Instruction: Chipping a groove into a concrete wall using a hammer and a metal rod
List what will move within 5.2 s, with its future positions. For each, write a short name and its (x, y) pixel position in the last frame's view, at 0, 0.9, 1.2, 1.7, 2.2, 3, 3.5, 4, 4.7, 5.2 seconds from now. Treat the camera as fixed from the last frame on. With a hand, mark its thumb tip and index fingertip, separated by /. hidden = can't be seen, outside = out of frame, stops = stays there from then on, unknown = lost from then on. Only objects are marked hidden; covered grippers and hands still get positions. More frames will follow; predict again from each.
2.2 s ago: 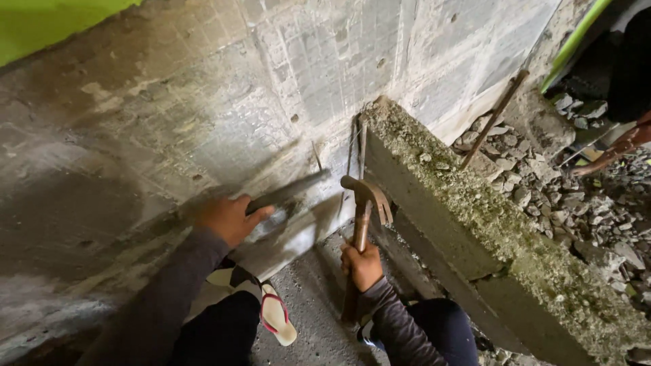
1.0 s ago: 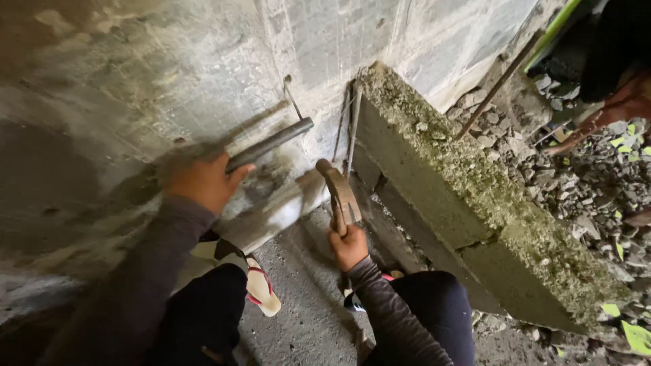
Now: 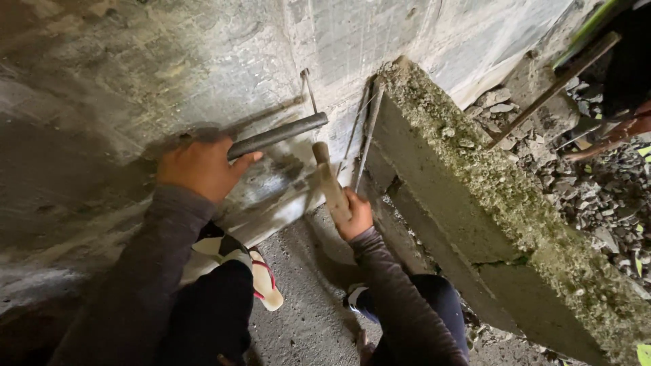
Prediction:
claw hammer with wooden handle: (338, 199) (338, 184) (334, 180) (330, 188) (333, 181) (339, 182) (328, 190) (336, 153) (334, 189) (335, 200)
dark gray metal rod with nail tip: (272, 137) (275, 138) (274, 136) (272, 133) (279, 134) (270, 136) (281, 130) (285, 128) (294, 150) (301, 143)
left hand: (254, 156)/(226, 152) (257, 157)/(226, 162) (257, 158)/(226, 164) (257, 156)/(230, 163) (264, 155)/(234, 169) (255, 158)/(224, 179) (270, 153)/(240, 175) (276, 152)/(254, 175) (282, 183)/(268, 191) (299, 179)/(283, 178)
right hand: (332, 202)/(337, 188) (314, 176)/(315, 175) (308, 174)/(309, 171) (307, 177)/(320, 155) (315, 168)/(315, 168) (313, 193)/(313, 202) (338, 182)/(337, 181) (321, 166)/(325, 171) (326, 198)/(325, 192) (342, 189)/(335, 185)

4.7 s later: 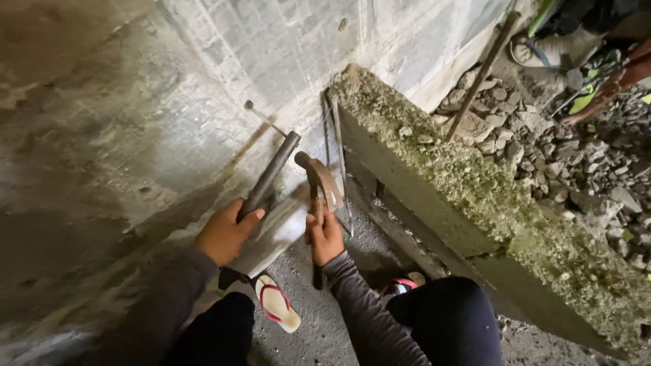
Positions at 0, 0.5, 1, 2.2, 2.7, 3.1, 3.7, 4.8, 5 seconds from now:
claw hammer with wooden handle: (318, 207) (320, 218) (323, 222) (332, 272) (330, 276) (329, 277) (333, 271) (329, 247) (333, 245)
dark gray metal rod with nail tip: (267, 179) (272, 170) (277, 166) (273, 163) (274, 163) (280, 164) (289, 161) stops
left hand: (259, 214)/(249, 224) (276, 207)/(263, 207) (273, 197)/(269, 211) (269, 197)/(269, 207) (267, 194)/(266, 210) (273, 196)/(270, 209) (289, 194)/(283, 205) stops
right hand: (312, 218)/(310, 212) (324, 207)/(318, 204) (319, 224)/(318, 213) (323, 258)/(322, 261) (323, 256)/(315, 261) (321, 260)/(315, 263) (331, 252)/(326, 254) (318, 234)/(324, 228) (323, 232)/(329, 227)

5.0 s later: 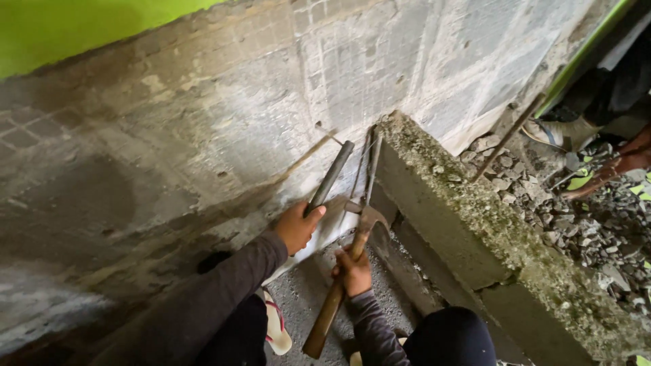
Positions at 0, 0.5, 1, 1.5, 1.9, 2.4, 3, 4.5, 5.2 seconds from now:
claw hammer with wooden handle: (347, 266) (375, 276) (381, 284) (379, 289) (379, 290) (375, 289) (374, 290) (357, 196) (351, 192)
right hand: (340, 253)/(345, 250) (358, 274)/(363, 266) (368, 279)/(374, 281) (368, 286)/(371, 274) (366, 289)/(371, 280) (365, 291)/(369, 289) (365, 293)/(364, 293) (353, 194)/(335, 212) (353, 187)/(341, 203)

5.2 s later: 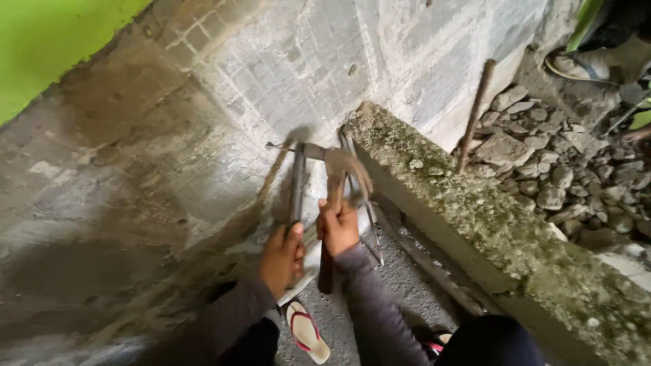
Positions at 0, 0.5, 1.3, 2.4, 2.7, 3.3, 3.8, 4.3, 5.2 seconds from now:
claw hammer with wooden handle: (333, 203) (348, 217) (337, 236) (326, 212) (326, 207) (344, 235) (338, 240) (322, 277) (297, 267)
dark gray metal rod with nail tip: (297, 191) (275, 200) (260, 202) (279, 194) (279, 199) (251, 209) (251, 209) (259, 205) (262, 200)
left hand: (294, 229)/(298, 236) (264, 228)/(266, 247) (248, 234)/(230, 240) (274, 235)/(268, 250) (270, 234)/(267, 251) (239, 239)/(219, 252) (235, 233)/(212, 248) (243, 232)/(219, 239) (248, 227)/(227, 226)
right hand: (334, 198)/(324, 217) (335, 215)/(335, 234) (329, 234)/(328, 242) (313, 219)/(317, 223) (313, 217)/(317, 229) (331, 235)/(335, 246) (326, 241)/(330, 248) (328, 251)/(322, 253) (324, 233)/(316, 242)

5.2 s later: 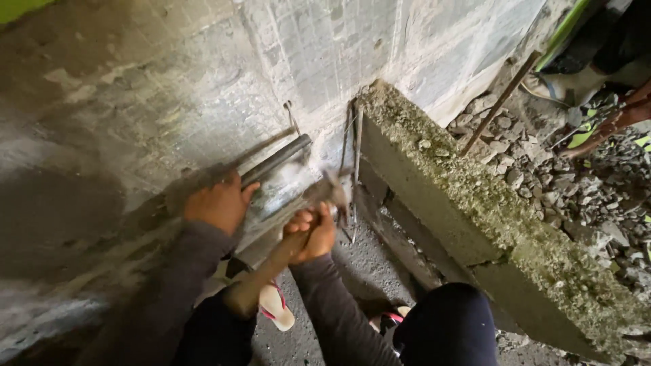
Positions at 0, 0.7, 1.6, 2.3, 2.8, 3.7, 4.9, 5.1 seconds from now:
claw hammer with wooden handle: (297, 234) (292, 240) (295, 232) (326, 199) (319, 196) (324, 240) (319, 222) (324, 221)
dark gray metal rod with nail tip: (270, 165) (269, 165) (275, 164) (275, 163) (275, 170) (292, 172) stops
left hand: (255, 189)/(230, 188) (255, 187)/(230, 187) (262, 186)/(240, 200) (264, 189)/(241, 206) (263, 189)/(244, 202) (284, 205)/(273, 204) (291, 199)/(280, 198) (293, 198)/(282, 200)
right hand: (326, 203)/(317, 212) (322, 208)/(312, 217) (312, 196)/(303, 206) (307, 203)/(306, 202) (306, 200)/(306, 209) (336, 216)/(334, 214) (339, 190)/(340, 196) (331, 184)/(333, 193)

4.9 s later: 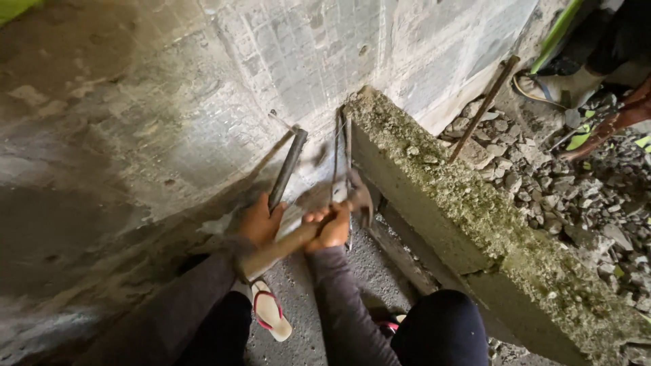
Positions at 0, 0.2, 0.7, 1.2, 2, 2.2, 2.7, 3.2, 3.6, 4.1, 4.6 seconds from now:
claw hammer with wooden handle: (311, 229) (316, 228) (310, 224) (318, 224) (308, 216) (328, 219) (344, 237) (338, 238) (312, 249) (312, 269) (293, 251)
dark gray metal rod with nail tip: (285, 173) (284, 172) (289, 170) (282, 164) (282, 175) (282, 174) (257, 171) (252, 185) (247, 181) (255, 169) (258, 163)
left hand: (284, 205)/(273, 204) (286, 204)/(275, 206) (287, 202)/(273, 203) (282, 200)/(271, 205) (277, 203)/(271, 209) (270, 201)/(268, 207) (238, 184)/(239, 217) (241, 213)/(224, 220) (234, 206)/(223, 207) (243, 182)/(220, 201) (245, 183)/(228, 193)
right hand: (331, 196)/(333, 201) (322, 190)/(325, 199) (329, 196)/(331, 206) (329, 198)/(333, 206) (303, 204)/(308, 209) (319, 209)/(322, 215) (336, 230)/(344, 220) (333, 232)/(340, 222) (319, 225)/(312, 221) (322, 235)/(317, 234) (311, 222)/(304, 224)

